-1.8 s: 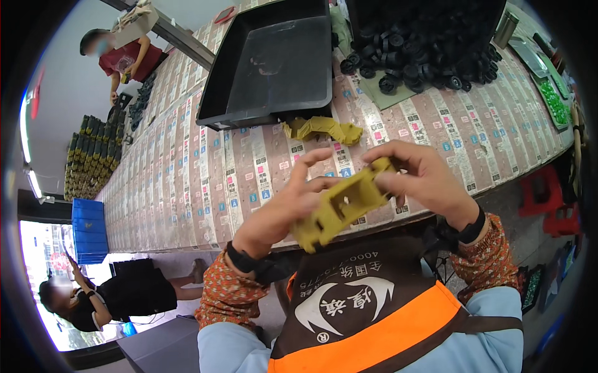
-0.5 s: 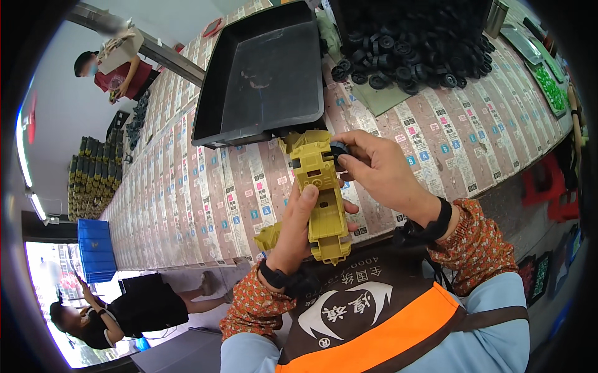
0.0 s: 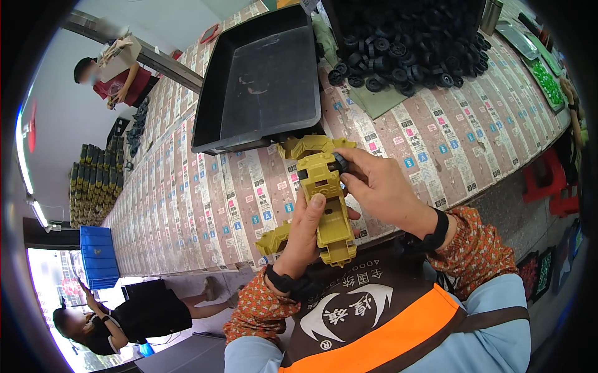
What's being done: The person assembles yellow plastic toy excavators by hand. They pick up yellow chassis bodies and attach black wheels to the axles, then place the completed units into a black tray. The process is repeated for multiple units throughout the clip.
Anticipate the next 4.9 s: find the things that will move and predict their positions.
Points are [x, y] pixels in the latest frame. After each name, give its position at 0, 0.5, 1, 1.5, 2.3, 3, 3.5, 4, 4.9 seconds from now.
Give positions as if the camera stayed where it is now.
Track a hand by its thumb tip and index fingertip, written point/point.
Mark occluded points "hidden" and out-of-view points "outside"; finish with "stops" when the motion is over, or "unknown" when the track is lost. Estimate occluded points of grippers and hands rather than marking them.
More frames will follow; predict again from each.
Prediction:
yellow toy chassis: [327, 207] [331, 214] [279, 209] [276, 202] [268, 206] [241, 218] [169, 172] [169, 127] [169, 127]
yellow toy chassis: [316, 145] [316, 145] [316, 145] [316, 145] [316, 145] [316, 145] [316, 145] [316, 145] [270, 183]
black toy wheel: [340, 163] [342, 175] [290, 153] [279, 144] [277, 149] [253, 170] hidden hidden hidden
black toy wheel: hidden hidden [374, 87] [333, 200] [328, 203] [317, 228] hidden hidden hidden
left hand: [321, 195]/[328, 181] [325, 200]/[330, 184] [278, 188]/[301, 177] [286, 181]/[296, 165] [287, 185]/[286, 170] [272, 206]/[262, 188] [170, 163]/[176, 160] [193, 140]/[190, 134] [257, 174]/[283, 164]
right hand: [350, 176]/[340, 152] [358, 193]/[334, 165] [383, 86]/[371, 77] [340, 212]/[332, 191] [334, 208]/[327, 203] [330, 248]/[311, 222] [378, 192]/[362, 180] [350, 159]/[343, 131] [386, 96]/[374, 82]

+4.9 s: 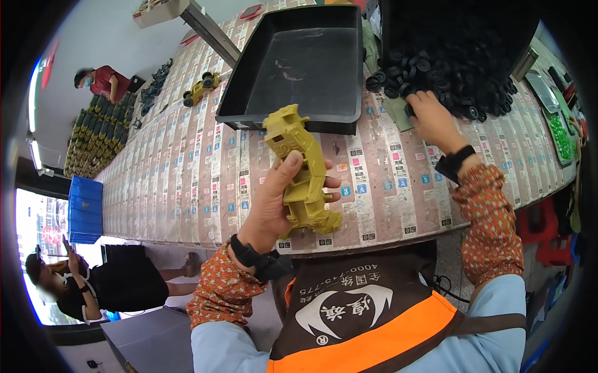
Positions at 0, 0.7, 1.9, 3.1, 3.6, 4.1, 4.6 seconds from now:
yellow toy chassis: [299, 168] [330, 200] [314, 184] [327, 190] [338, 162] [307, 177] [321, 188]
black toy wheel: [411, 109] [358, 160] [324, 142] [343, 154] [381, 181] [326, 221] [310, 237]
black toy wheel: hidden hidden [402, 105] [354, 208] [316, 182] [261, 161] [300, 154]
black toy wheel: hidden hidden hidden hidden hidden [371, 85] [361, 140]
left hand: [294, 155]/[316, 152] [342, 190]/[340, 173] [315, 170]/[321, 166] [340, 186]/[330, 165] [303, 185]/[309, 143] [260, 155]/[293, 140] [291, 160]/[332, 155]
right hand: [416, 113]/[409, 98] [367, 175]/[356, 144] [403, 108]/[406, 102] [370, 206]/[363, 187] [384, 163]/[379, 154] [377, 77]/[373, 72] [367, 140]/[364, 130]

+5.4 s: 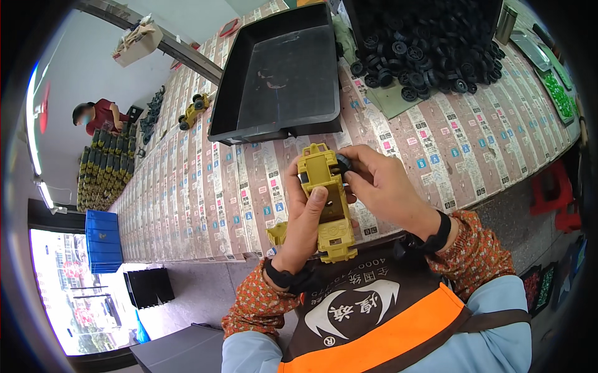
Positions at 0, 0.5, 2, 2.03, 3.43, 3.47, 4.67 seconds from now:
yellow toy chassis: [327, 203] [338, 209] [307, 192] [304, 191] [215, 185] [209, 180] [187, 144]
yellow toy chassis: [278, 233] [278, 233] [278, 233] [278, 233] [278, 233] [278, 233] [273, 208]
black toy wheel: [304, 177] [318, 185] hidden hidden hidden hidden hidden
black toy wheel: [343, 164] [355, 181] [304, 155] [300, 154] hidden hidden hidden
left hand: [324, 186]/[310, 158] [344, 197]/[322, 160] [306, 177]/[311, 165] [300, 174]/[309, 164] [204, 170]/[215, 163] [193, 169]/[205, 162] [281, 205]/[273, 174]
right hand: [348, 175]/[340, 159] [363, 196]/[355, 180] [414, 90]/[412, 74] [409, 93]/[408, 77] [359, 201]/[338, 187] [366, 196]/[347, 185] [419, 90]/[412, 85]

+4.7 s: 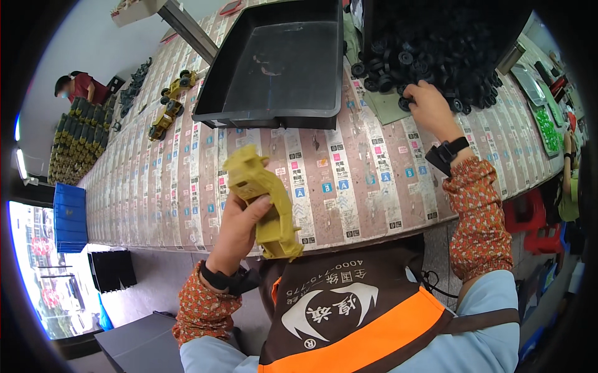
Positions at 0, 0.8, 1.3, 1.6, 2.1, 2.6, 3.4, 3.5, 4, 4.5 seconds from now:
yellow toy chassis: [263, 202] [303, 203] [318, 218] [320, 218] [330, 229] [314, 206] [301, 198] [301, 199] [311, 202] [332, 208]
black toy wheel: [406, 103] [370, 148] [333, 175] [330, 182] [342, 200] [315, 162] [293, 156] [293, 158] [317, 172] hidden
black toy wheel: hidden [420, 157] [420, 157] [420, 157] [420, 157] [418, 158] [341, 207] [342, 207] [348, 227] hidden
left hand: [269, 199]/[261, 164] [296, 189]/[307, 176] [327, 208]/[319, 190] [332, 207]/[318, 188] [340, 221]/[332, 200] [310, 188]/[318, 183] [304, 190]/[292, 176] [304, 191]/[292, 177] [322, 203]/[293, 175] [343, 211]/[331, 179]
right hand: [416, 102]/[411, 96] [374, 157]/[369, 142] [334, 185]/[332, 174] [340, 200]/[338, 187] [353, 215]/[350, 198] [419, 156]/[421, 149] [345, 215]/[340, 198] [345, 213]/[342, 197] [352, 236]/[339, 214] [372, 179]/[367, 153]

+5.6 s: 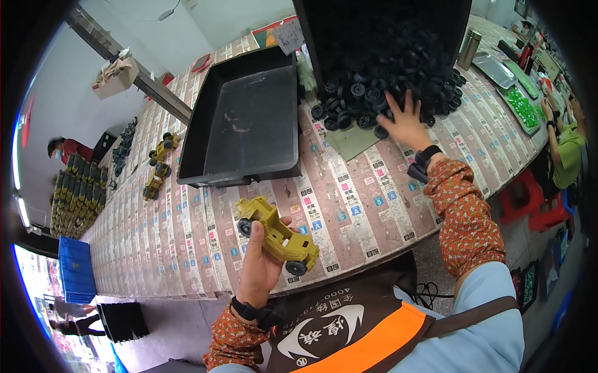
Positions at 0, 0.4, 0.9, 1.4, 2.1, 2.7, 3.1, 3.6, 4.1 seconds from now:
yellow toy chassis: [278, 235] [294, 234] [290, 237] [279, 237] [288, 249] [292, 259] [299, 259] [307, 261] [269, 248]
black toy wheel: [296, 268] [305, 272] [293, 268] [286, 274] [293, 286] [292, 299] [303, 299] hidden hidden
black toy wheel: [245, 228] [268, 224] [264, 224] [250, 228] [258, 236] [267, 241] [275, 245] [285, 245] hidden
black toy wheel: hidden hidden [329, 205] [329, 205] [309, 219] [291, 233] [293, 241] [302, 247] [254, 233]
black toy wheel: hidden [314, 184] [298, 203] stops
black toy wheel: [381, 131] [354, 144] [346, 152] [346, 152] [346, 152] [346, 152] [346, 152] [346, 152] [335, 154]
left hand: [251, 224]/[275, 212] [293, 232]/[295, 214] [288, 228]/[290, 211] [270, 230]/[279, 209] [264, 236]/[288, 221] [283, 245]/[280, 224] [296, 249]/[277, 223] [307, 252]/[289, 223] [260, 235]/[260, 222]
right hand: [383, 118]/[389, 90] [355, 180]/[341, 154] [387, 153]/[384, 149] [370, 182]/[361, 172] [333, 202]/[335, 191] [305, 226]/[302, 216] [314, 238]/[307, 226] [332, 225]/[320, 219] [334, 157]/[337, 147]

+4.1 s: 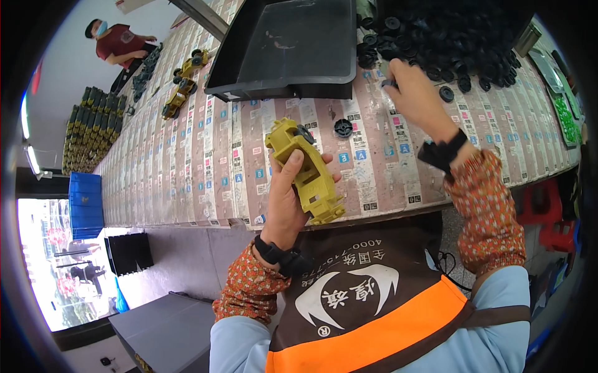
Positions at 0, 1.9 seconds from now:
yellow toy chassis: [305, 172] [174, 103]
left hand: [298, 154]/[298, 141] [163, 113]/[172, 108]
right hand: [387, 88]/[392, 79] [381, 184]/[363, 160]

